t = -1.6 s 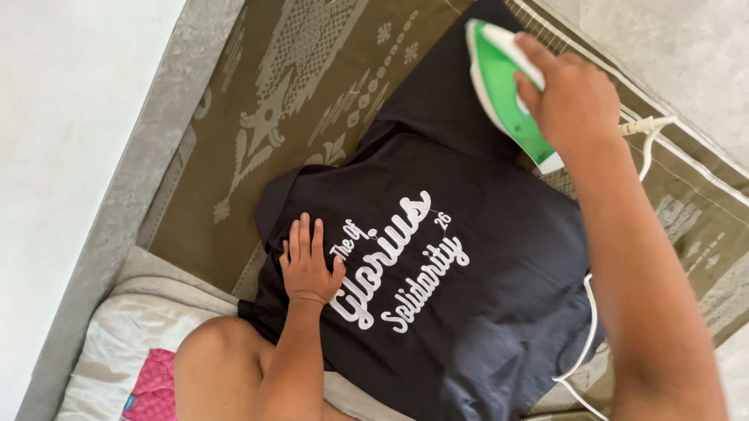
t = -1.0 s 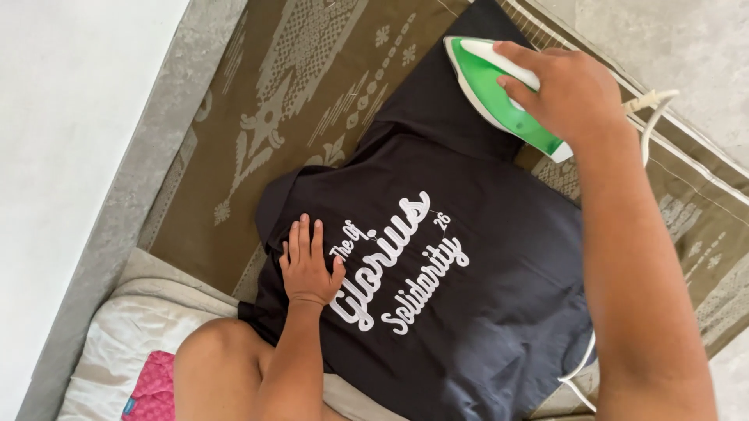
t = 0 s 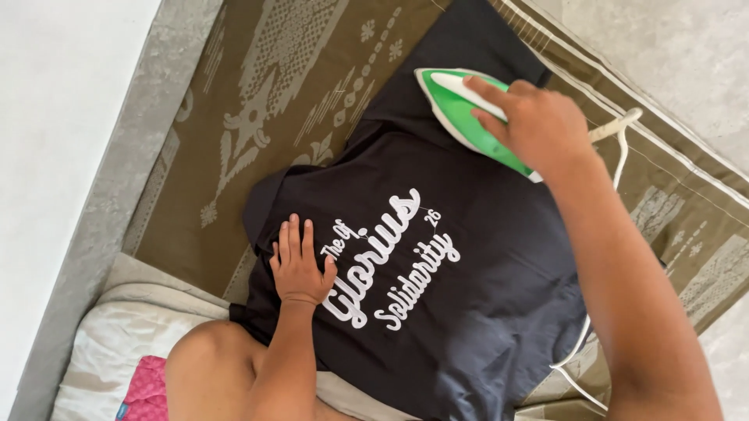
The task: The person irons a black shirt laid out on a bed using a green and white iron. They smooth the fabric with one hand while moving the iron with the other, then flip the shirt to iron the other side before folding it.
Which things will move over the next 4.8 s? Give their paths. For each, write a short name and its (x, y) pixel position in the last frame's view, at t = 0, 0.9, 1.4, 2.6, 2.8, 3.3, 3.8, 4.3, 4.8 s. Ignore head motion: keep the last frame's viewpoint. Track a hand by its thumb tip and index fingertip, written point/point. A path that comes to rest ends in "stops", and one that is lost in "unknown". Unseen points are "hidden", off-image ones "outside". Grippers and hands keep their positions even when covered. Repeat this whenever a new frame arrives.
green and white iron: (482, 117) (494, 103) (500, 180) (644, 329) (610, 296) (601, 280) (594, 296) (565, 259) (519, 225)
right hand: (478, 114)/(471, 82) (495, 85)/(494, 48) (505, 188)/(524, 170) (652, 330)/(673, 314) (603, 311)/(623, 295) (583, 287)/(602, 272) (575, 308)/(593, 302) (552, 266)/(576, 251) (504, 232)/(523, 220)

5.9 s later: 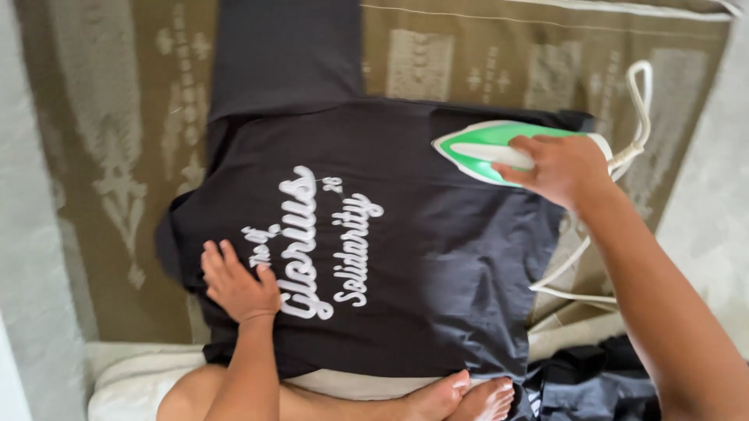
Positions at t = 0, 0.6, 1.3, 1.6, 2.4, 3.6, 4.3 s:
green and white iron: (509, 154) (415, 157) (341, 151) (473, 153) (515, 172) (545, 160) outside
right hand: (497, 169)/(517, 153) (412, 174)/(425, 153) (331, 168)/(353, 151) (463, 168)/(484, 155) (511, 186)/(533, 164) (543, 159)/(573, 159) (738, 164)/(735, 171)

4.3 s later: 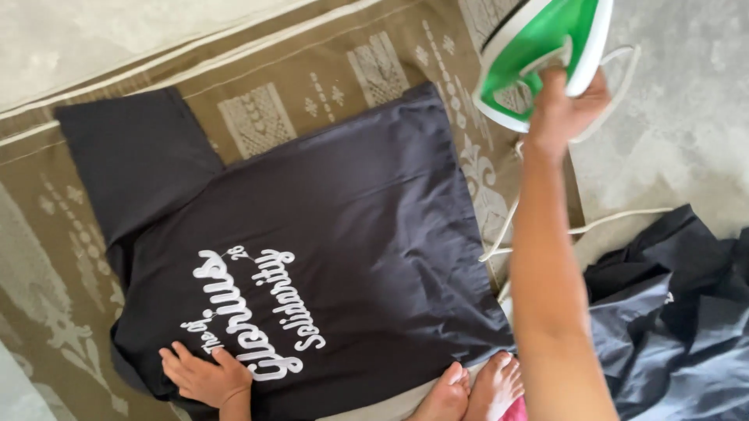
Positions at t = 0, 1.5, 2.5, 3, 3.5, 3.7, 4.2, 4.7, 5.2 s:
green and white iron: (541, 58) (519, 112) stops
black shirt with white lettering: (316, 263) (316, 263) (294, 312) outside outside outside outside outside (315, 340)
left hand: (212, 346)/(174, 346) (216, 362)/(172, 363) outside outside outside outside outside outside (32, 407)/(51, 359)
right hand: (555, 68)/(557, 75) (412, 322)/(416, 308) (452, 367)/(451, 354) outside/(492, 420) outside outside outside outside (426, 225)/(412, 211)

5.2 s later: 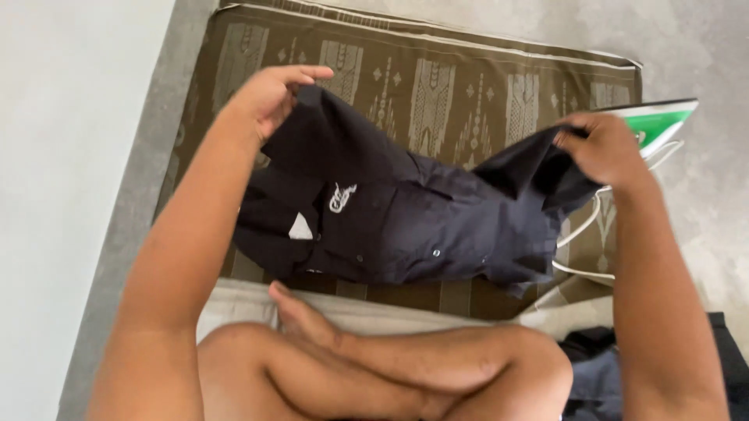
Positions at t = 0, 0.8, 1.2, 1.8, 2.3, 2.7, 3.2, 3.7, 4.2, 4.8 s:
black shirt with white lettering: (410, 216) (425, 138) (416, 125) (416, 125) (407, 141) (404, 140) (415, 147) (427, 149) (425, 154) (414, 134)
right hand: (561, 139)/(553, 130) outside (491, 101)/(511, 70) (369, 233)/(373, 226) (382, 213)/(385, 217) (355, 248)/(371, 245) (534, 244)/(563, 238) (543, 238)/(558, 233) (553, 243)/(550, 251) (544, 138)/(552, 142)

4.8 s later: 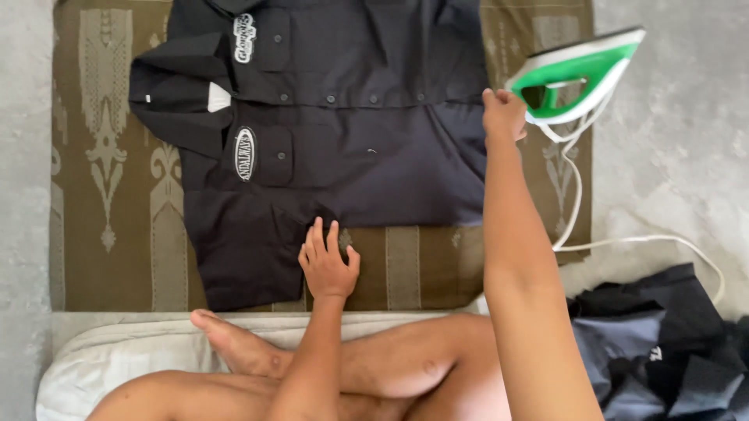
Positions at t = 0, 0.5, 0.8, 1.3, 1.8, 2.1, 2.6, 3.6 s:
black shirt with white lettering: (334, 111) (333, 113) (333, 111) (330, 111) (333, 112) (333, 112) (333, 117) (327, 146)
left hand: (346, 249)/(333, 223) (345, 247)/(332, 222) (344, 247)/(331, 223) (343, 248)/(331, 223) (345, 248)/(332, 224) (344, 248)/(332, 223) (346, 247)/(333, 222) (198, 278)/(196, 281)
right hand: (485, 94)/(495, 96) (488, 88)/(494, 92) (500, 97)/(500, 103) (492, 170)/(505, 179) (492, 132)/(502, 134) (511, 122)/(516, 122) (456, 180)/(478, 151) (296, 299)/(302, 300)

